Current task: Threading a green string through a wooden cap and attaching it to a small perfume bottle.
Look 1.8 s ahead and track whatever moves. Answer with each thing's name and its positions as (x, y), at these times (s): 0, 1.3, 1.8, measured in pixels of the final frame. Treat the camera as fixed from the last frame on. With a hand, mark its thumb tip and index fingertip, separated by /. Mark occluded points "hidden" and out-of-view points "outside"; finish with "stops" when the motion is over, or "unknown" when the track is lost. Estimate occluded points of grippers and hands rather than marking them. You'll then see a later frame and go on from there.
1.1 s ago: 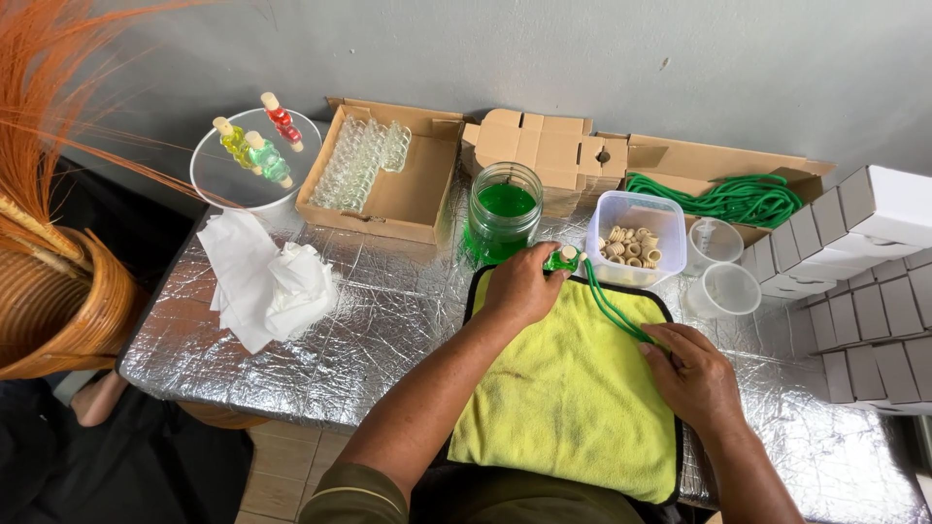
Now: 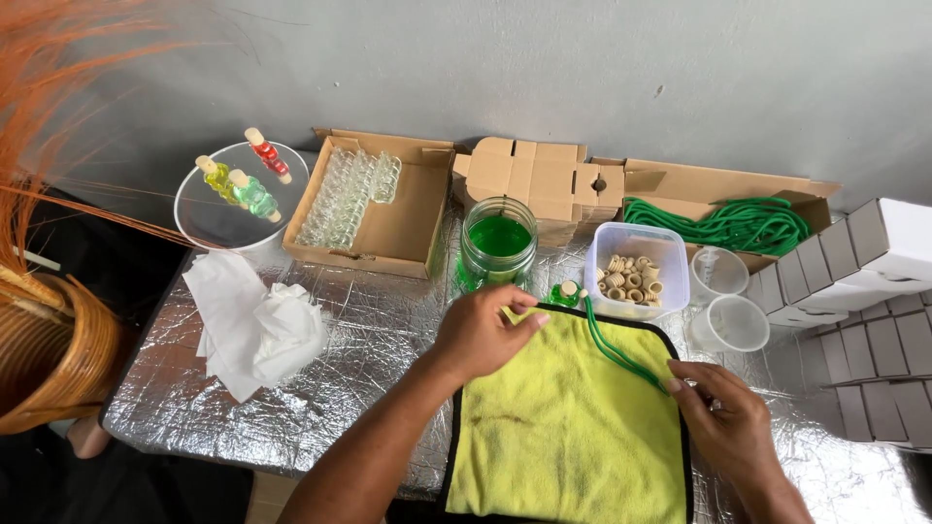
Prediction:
flat brown cardboard box blank: (536, 178) (520, 167) (523, 168)
left hand: (542, 316)/(534, 304) (463, 166)/(450, 161) (448, 162)/(447, 159)
right hand: (674, 387)/(669, 365) (556, 216)/(546, 189) (554, 208)/(544, 179)

